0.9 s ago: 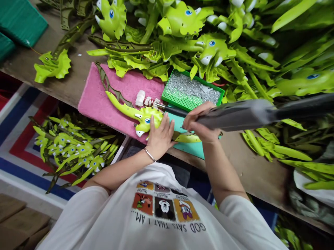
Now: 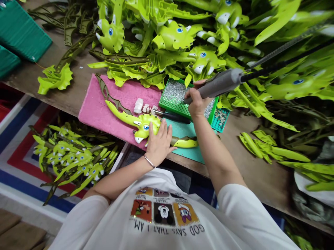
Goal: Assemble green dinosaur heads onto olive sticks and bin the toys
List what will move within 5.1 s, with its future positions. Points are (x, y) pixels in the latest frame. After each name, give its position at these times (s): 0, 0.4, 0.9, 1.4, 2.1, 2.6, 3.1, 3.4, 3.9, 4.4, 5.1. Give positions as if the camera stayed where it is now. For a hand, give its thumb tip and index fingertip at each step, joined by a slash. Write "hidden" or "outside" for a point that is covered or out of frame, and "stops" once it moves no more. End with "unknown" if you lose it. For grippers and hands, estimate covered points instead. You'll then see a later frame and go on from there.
grey electric screwdriver: (217, 85) (285, 137) (265, 157) (267, 145) (269, 131) (240, 97) (220, 99) stops
assembled green dinosaur stick toy: (147, 126) (148, 127) (148, 126) (147, 126) (148, 126) (148, 126) (106, 162) (121, 152) (125, 149) (124, 149) (114, 164)
cloth-wrapped hammer with black handle: (161, 113) (161, 113) (161, 113) (161, 113) (161, 113) (161, 113) (161, 113) (163, 115) (178, 118) (148, 143) (156, 146)
left hand: (176, 147)/(171, 126) (184, 149)/(183, 131) (183, 147)/(183, 130) (183, 147)/(183, 130) (184, 150)/(184, 131) (133, 119)/(143, 112) (99, 163)/(94, 149) (115, 165)/(111, 149) (119, 163)/(116, 147) (118, 164)/(115, 147) (101, 182)/(106, 163)
right hand: (192, 85)/(196, 87) (228, 124)/(231, 119) (225, 144)/(222, 144) unknown

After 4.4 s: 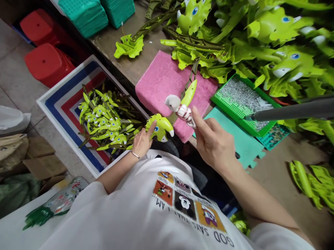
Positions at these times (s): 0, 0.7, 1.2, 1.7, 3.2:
assembled green dinosaur stick toy: (160, 127) (149, 136) (146, 135) (144, 124) (214, 117)
cloth-wrapped hammer with black handle: (196, 126) (198, 133) (212, 111) (218, 118) (217, 117)
left hand: (150, 138)/(153, 122) (135, 146)/(143, 132) (137, 143)/(140, 126) (136, 133)/(136, 131) (221, 145)/(211, 137)
right hand: (193, 129)/(185, 113) (202, 133)/(198, 118) (209, 110)/(210, 97) (214, 116)/(214, 107) (274, 105)/(269, 104)

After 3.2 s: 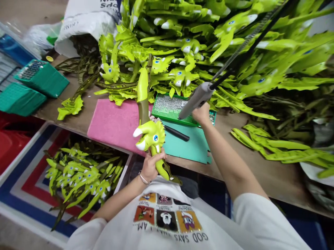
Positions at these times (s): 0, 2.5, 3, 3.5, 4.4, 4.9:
olive stick with open green head half: hidden hidden hidden hidden (125, 91) (161, 143)
right hand: (191, 105)/(189, 105) (144, 162)/(148, 153) (145, 160)/(150, 153) (149, 161)/(149, 160) (187, 146)/(184, 144) (213, 127)/(212, 125)

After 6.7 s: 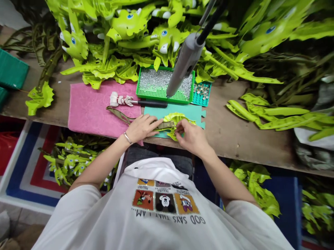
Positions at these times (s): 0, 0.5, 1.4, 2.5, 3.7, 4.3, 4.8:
left hand: (158, 132)/(162, 120) (161, 133)/(163, 120) (170, 126)/(169, 127) (165, 128)/(167, 117) (169, 127)/(172, 123) (173, 126)/(174, 127) (173, 125)/(173, 128)
right hand: (177, 133)/(175, 128) (177, 131)/(176, 125) (203, 99)/(203, 95) (181, 127)/(182, 123) (175, 129)/(174, 126) (174, 128)/(175, 124) (164, 132)/(172, 116)

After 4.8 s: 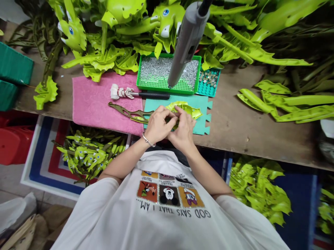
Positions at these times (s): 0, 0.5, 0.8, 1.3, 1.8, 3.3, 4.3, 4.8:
left hand: (174, 118)/(175, 121) (171, 118)/(169, 121) (173, 116)/(169, 121) (170, 120)/(169, 123) (168, 122)/(171, 121) (167, 132)/(177, 129) (168, 134)/(176, 131) (168, 134)/(176, 131)
right hand: (166, 125)/(174, 108) (172, 122)/(176, 115) (171, 124)/(174, 118) (175, 122)/(176, 119) (178, 123)/(177, 122) (182, 131)/(183, 130) (183, 130)/(184, 129) (182, 129)/(188, 132)

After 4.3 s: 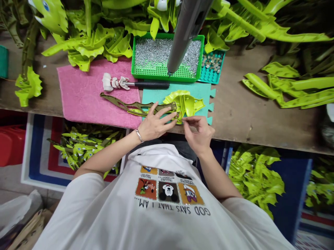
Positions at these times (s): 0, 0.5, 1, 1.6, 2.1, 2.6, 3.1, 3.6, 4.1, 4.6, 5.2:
green dinosaur head half with blue eye: (85, 47) (85, 47) (85, 47) (85, 47) (85, 47) (85, 47) (85, 47) (85, 47) (85, 47) (80, 46) (67, 19)
left hand: (168, 127)/(176, 123) (168, 127)/(176, 123) (168, 127)/(176, 124) (171, 129)/(179, 124) (172, 129)/(179, 121) (173, 125)/(178, 121) (170, 126)/(177, 120) (172, 126)/(177, 120) (169, 131)/(178, 121) (103, 60)/(98, 43) (46, 17)/(38, 4)
right hand: (184, 121)/(185, 120) (183, 120)/(190, 124) (182, 121)/(191, 126) (183, 120)/(190, 122) (183, 119)/(190, 122) (184, 119)/(190, 122) (182, 121)/(186, 120) (182, 120)/(184, 123) stops

